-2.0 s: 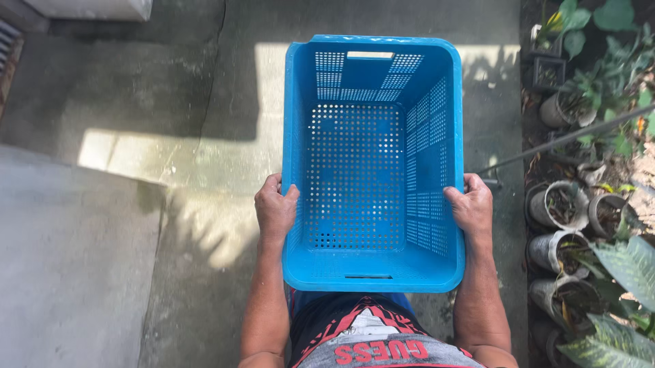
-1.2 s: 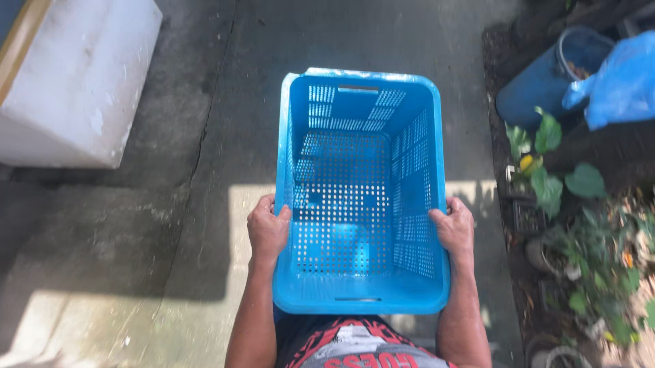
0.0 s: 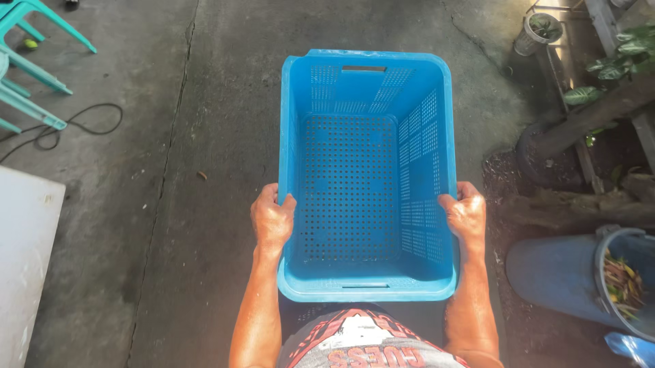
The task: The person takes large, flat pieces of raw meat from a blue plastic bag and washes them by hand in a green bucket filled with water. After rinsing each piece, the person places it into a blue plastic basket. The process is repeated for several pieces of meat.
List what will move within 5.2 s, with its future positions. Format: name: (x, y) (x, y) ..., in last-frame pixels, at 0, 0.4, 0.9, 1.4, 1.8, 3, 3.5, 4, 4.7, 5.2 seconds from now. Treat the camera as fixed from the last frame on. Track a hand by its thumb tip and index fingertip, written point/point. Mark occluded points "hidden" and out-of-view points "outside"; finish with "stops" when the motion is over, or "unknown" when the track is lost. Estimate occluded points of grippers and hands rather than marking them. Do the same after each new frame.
blue plastic basket: (366, 178) (366, 175) (369, 172) (366, 182) (366, 180) (370, 187) (369, 180) (371, 182) (370, 184) (366, 193)
left hand: (290, 195)/(282, 187) (291, 193)/(282, 185) (292, 191)/(279, 181) (291, 203)/(280, 194) (291, 198)/(279, 188) (293, 200)/(283, 191) (290, 198)/(281, 189) (294, 198)/(284, 192) (293, 198)/(282, 190) (290, 206)/(284, 202)
right hand: (442, 197)/(446, 191) (445, 194)/(448, 190) (448, 191)/(451, 189) (443, 202)/(448, 198) (444, 199)/(447, 195) (445, 201)/(453, 194) (448, 200)/(456, 194) (447, 199)/(455, 191) (445, 201)/(454, 195) (441, 209)/(450, 204)

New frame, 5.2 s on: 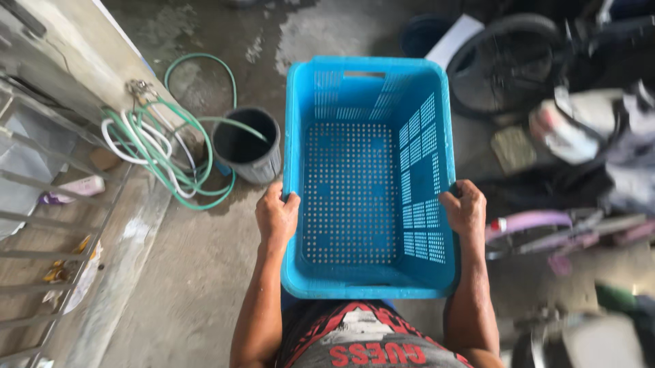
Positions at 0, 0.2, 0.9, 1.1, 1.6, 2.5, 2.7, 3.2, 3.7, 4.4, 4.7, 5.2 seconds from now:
blue plastic basket: (368, 179) (368, 177) (373, 181) (372, 181) (370, 181) (367, 182) (380, 191) (349, 135) (344, 125) (335, 159) stops
pale blue plastic bag of meat: hidden hidden hidden hidden hidden (67, 131) (67, 131) (67, 131) (67, 131) (67, 131) (67, 131) (78, 95)
left hand: (293, 191)/(287, 188) (292, 191)/(285, 189) (298, 195)/(289, 189) (295, 195)/(287, 189) (295, 193)/(289, 188) (292, 193)/(284, 186) (297, 210)/(286, 201) (276, 163)/(265, 153) (282, 140)/(276, 134) (146, 131)/(146, 126) (60, 148)/(57, 150) (56, 172)/(56, 174)
right hand: (443, 194)/(452, 190) (443, 193)/(453, 191) (449, 198)/(455, 192) (448, 196)/(453, 191) (446, 195)/(453, 191) (442, 209)/(450, 205) (465, 219)/(473, 213) (421, 167)/(427, 166) (390, 159)/(397, 159) (167, 119)/(169, 100) (64, 126)/(73, 106) (72, 168)/(87, 153)

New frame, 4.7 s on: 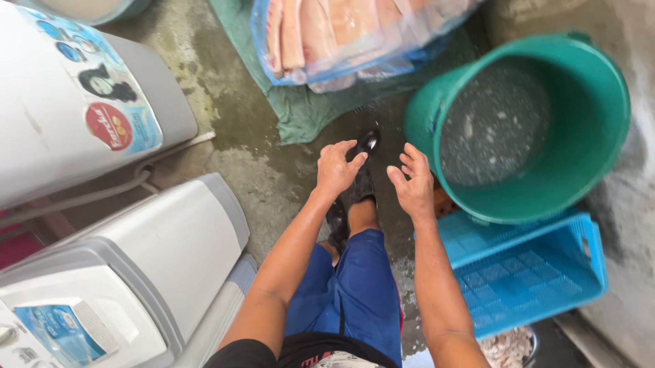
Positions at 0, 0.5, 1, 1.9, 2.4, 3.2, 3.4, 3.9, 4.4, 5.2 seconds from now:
pale blue plastic bag of meat: (358, 36) outside (366, 22) (357, 28) (358, 46) (384, 13) (378, 18) (373, 18) stops
left hand: (362, 158)/(353, 143) (299, 71)/(291, 58) (311, 51)/(270, 38) (279, 46)/(256, 48) (245, 53)/(259, 61) (296, 46)/(294, 39) (343, 27)/(325, 8) outside outside outside
right hand: (391, 170)/(408, 145) (310, 72)/(326, 57) (313, 67)/(315, 61) (375, 40)/(389, 30) (415, 87)/(417, 82) (460, 0)/outside outside outside outside (457, 1)/outside

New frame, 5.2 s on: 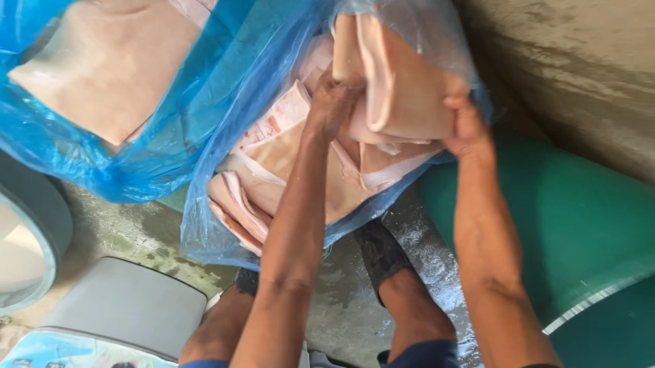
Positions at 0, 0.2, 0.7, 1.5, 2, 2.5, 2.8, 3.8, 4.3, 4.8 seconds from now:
thick stack of raw meat slabs: (399, 87) (397, 95) (410, 71) (407, 102) (353, 239) outside outside (595, 285) stops
left hand: (363, 80)/(354, 59) (354, 98)/(352, 77) (397, 29)/(385, 7) (381, 56)/(377, 50) (306, 251)/(303, 217) outside outside (564, 300)/(572, 270) (397, 229)/(398, 206) (382, 205)/(381, 180)
right hand: (451, 96)/(435, 82) (440, 114)/(430, 103) (441, 108)/(426, 99) (456, 94)/(452, 81) (388, 265)/(393, 230) outside outside (628, 338)/(649, 331) (423, 180)/(436, 177) (407, 163)/(432, 150)

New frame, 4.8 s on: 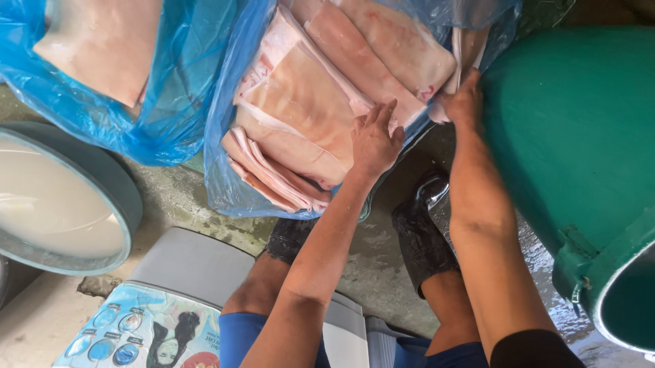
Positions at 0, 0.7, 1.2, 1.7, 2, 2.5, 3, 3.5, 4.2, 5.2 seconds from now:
flat meat slab with red stamp: (463, 56) (447, 232) outside outside hidden hidden hidden hidden hidden hidden
stack of ridged raw meat slabs: (312, 90) (312, 90) (312, 90) (312, 90) (312, 90) (315, 95) (302, 126) (498, 209) outside hidden
left hand: (399, 130)/(394, 100) (430, 194)/(420, 192) outside (488, 181)/(469, 151) (325, 134)/(278, 121) (295, 121)/(305, 112) (288, 161)/(272, 138) (500, 349)/(442, 252) outside/(631, 178) outside
right hand: (439, 91)/(469, 69) (444, 258)/(445, 234) outside (583, 279)/(611, 257) (419, 109)/(418, 110) (370, 136)/(376, 108) (334, 173)/(333, 150) (540, 354)/(570, 306) outside (626, 182)/(640, 166)

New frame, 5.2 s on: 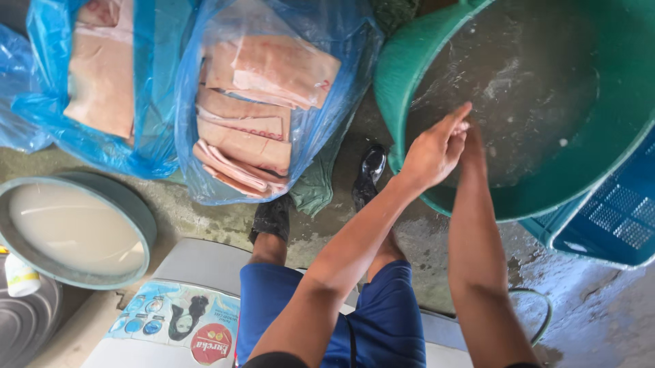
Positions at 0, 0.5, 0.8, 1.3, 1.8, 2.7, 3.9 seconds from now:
stack of pale raw meat slabs: (287, 72) (287, 72) (296, 67) (250, 116) (356, 129) (452, 127) hidden
left hand: (460, 139)/(465, 106) (262, 120)/(249, 115) (271, 110)/(265, 110) (233, 126)/(248, 114) (335, 158)/(345, 126) (268, 182)/(260, 178) (228, 199)/(221, 189)
right hand: (451, 115)/(461, 102) (316, 83)/(333, 73) (327, 71)/(336, 66) (272, 149)/(279, 124) (399, 193)/(421, 151) (318, 176)/(326, 155) (248, 185)/(247, 163)

